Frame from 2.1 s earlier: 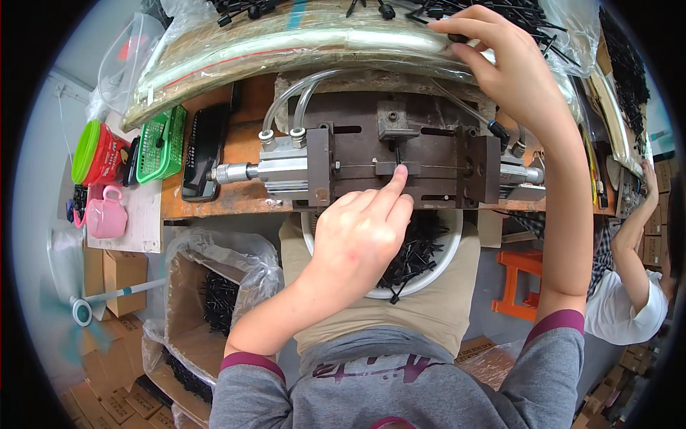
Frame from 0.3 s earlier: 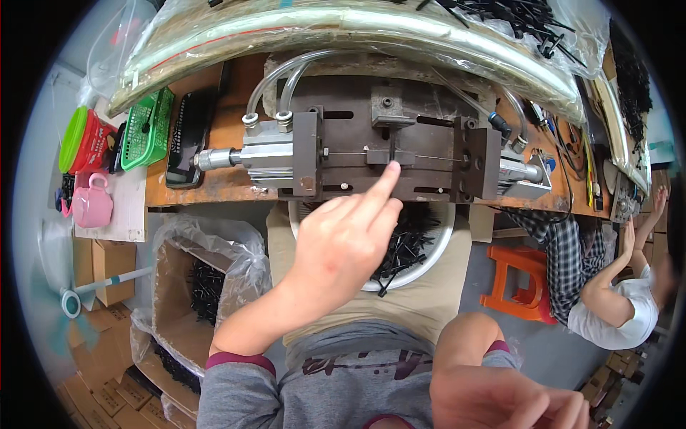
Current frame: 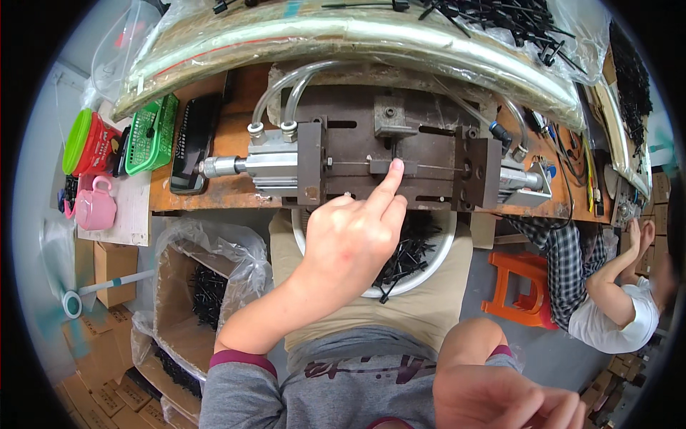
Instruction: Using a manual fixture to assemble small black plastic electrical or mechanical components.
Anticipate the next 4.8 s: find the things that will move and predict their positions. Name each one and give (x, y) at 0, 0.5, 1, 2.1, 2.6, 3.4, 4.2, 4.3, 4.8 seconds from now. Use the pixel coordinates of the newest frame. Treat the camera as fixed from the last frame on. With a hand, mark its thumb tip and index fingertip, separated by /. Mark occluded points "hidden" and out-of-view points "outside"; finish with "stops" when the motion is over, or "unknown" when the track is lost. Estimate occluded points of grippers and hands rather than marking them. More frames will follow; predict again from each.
black plastic stem with cap: (394, 156) (392, 179) hidden hidden hidden hidden hidden hidden hidden
black plastic stem with cap: hidden (473, 15) (413, 147) hidden hidden hidden hidden hidden hidden
black plastic stem with cap: hidden (400, 2) (367, 52) (390, 168) hidden hidden hidden hidden hidden
black plastic stem with cap: hidden hidden hidden hidden (469, 141) (389, 165) hidden hidden hidden
black plastic stem with cap: hidden hidden hidden hidden hidden (380, 1) (387, 168) (390, 164) hidden
black plastic stem with cap: hidden hidden hidden hidden hidden hidden hidden (401, 13) (438, 157)
left hand: (387, 225)/(392, 207) (410, 21)/outside (374, 99)/(381, 67) (385, 235)/(390, 216) (404, 184)/(403, 160) (381, 13)/outside (383, 237)/(387, 215) (384, 230)/(390, 209) (392, 205)/(396, 172)
right hand: (582, 354)/(594, 367) (443, 14)/(468, 5) (406, 204)/(420, 182) (422, 18)/(435, 18) (446, 178)/(458, 145) (388, 227)/(398, 203) (383, 11)/(389, 5) (395, 22)/(401, 14) (430, 210)/(434, 185)

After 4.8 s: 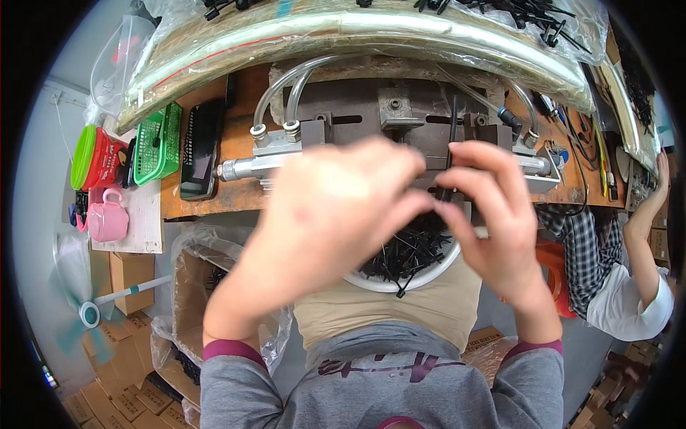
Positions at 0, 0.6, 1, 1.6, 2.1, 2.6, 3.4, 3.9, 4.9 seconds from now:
black plastic stem with cap: (450, 148) (403, 150) (404, 186) hidden hidden hidden hidden hidden hidden
black plastic stem with cap: hidden outside outside (401, 149) (402, 165) (398, 173) (402, 172) hidden hidden
bunch of black plastic stems: hidden hidden hidden outside outside (523, 121) (481, 198) (488, 207) (516, 197)
black plastic stem with cap: hidden hidden hidden hidden hidden hidden (449, 248) (401, 162) hidden
left hand: (405, 200)/(408, 165) (372, 1)/outside (395, 47)/(407, 19) (402, 219)/(402, 202) (413, 188)/(413, 127) (401, 239)/(402, 215) (442, 276)/(457, 229) (407, 227)/(404, 206) (409, 222)/(406, 202)
right hand: (445, 203)/(449, 178) (412, 222)/(412, 205) (477, 0)/outside outside outside (502, 117)/(483, 106) (440, 192)/(457, 215) (469, 211)/(469, 198) (498, 189)/(494, 166)

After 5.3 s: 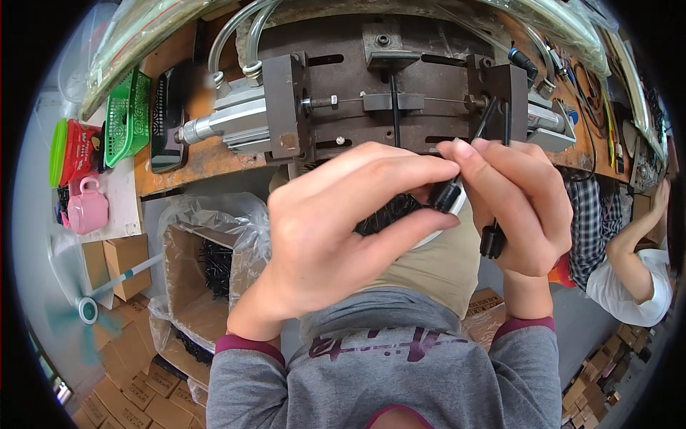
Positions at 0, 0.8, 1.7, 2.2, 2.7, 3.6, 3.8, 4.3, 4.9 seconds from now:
bunch of black plastic stems: (497, 204) (469, 130) (401, 121) hidden hidden hidden hidden hidden hidden
black plastic stem with cap: (461, 166) (392, 103) hidden hidden hidden hidden hidden hidden hidden
black plastic stem with cap: hidden hidden (325, 14) (395, 104) (398, 119) (396, 123) (394, 110) (397, 113) hidden
bunch of black plastic stems: hidden hidden hidden outside hidden (528, 71) (522, 80) (508, 134) (533, 118)
black plastic stem with cap: hidden hidden hidden hidden hidden hidden hidden (444, 179) (396, 98)
left hand: (432, 230)/(444, 169) (395, 178)/(401, 145) (362, 43)/(339, 0) (394, 180)/(399, 158) (404, 134)/(403, 80) (394, 199)/(404, 168) (392, 188)/(396, 165) (424, 229)/(430, 138) (384, 174)/(392, 154)
right hand: (465, 170)/(470, 140) (458, 181)/(468, 152) outside outside unknown

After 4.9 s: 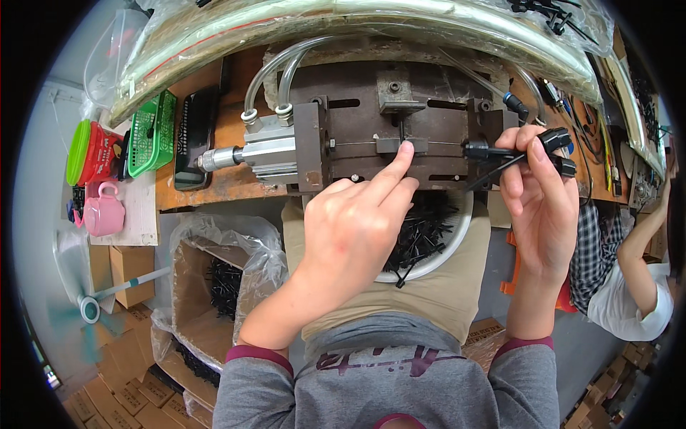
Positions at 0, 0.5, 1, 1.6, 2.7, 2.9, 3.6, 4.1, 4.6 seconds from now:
bunch of black plastic stems: (520, 154) (509, 159) (533, 192) (506, 204) (510, 185) (489, 189) (400, 143) hidden hidden
black plastic stem with cap: (403, 140) (402, 160) hidden hidden hidden hidden hidden hidden hidden
black plastic stem with cap: hidden (439, 256) (402, 138) (399, 154) hidden hidden hidden hidden hidden
left hand: (390, 207)/(398, 189) (426, 280)/(437, 247) (404, 211)/(403, 188) (398, 218)/(403, 192) (396, 208)/(405, 186) (395, 207)/(404, 185) outside outside (316, 220)/(301, 208)
right hand: (538, 141)/(518, 136) (530, 132)/(504, 140) (511, 175)/(517, 153) (478, 179)/(489, 157) (481, 214)/(509, 145) (455, 233)/(482, 193) (411, 203)/(410, 189) (406, 261)/(396, 250) (390, 240)/(369, 227)

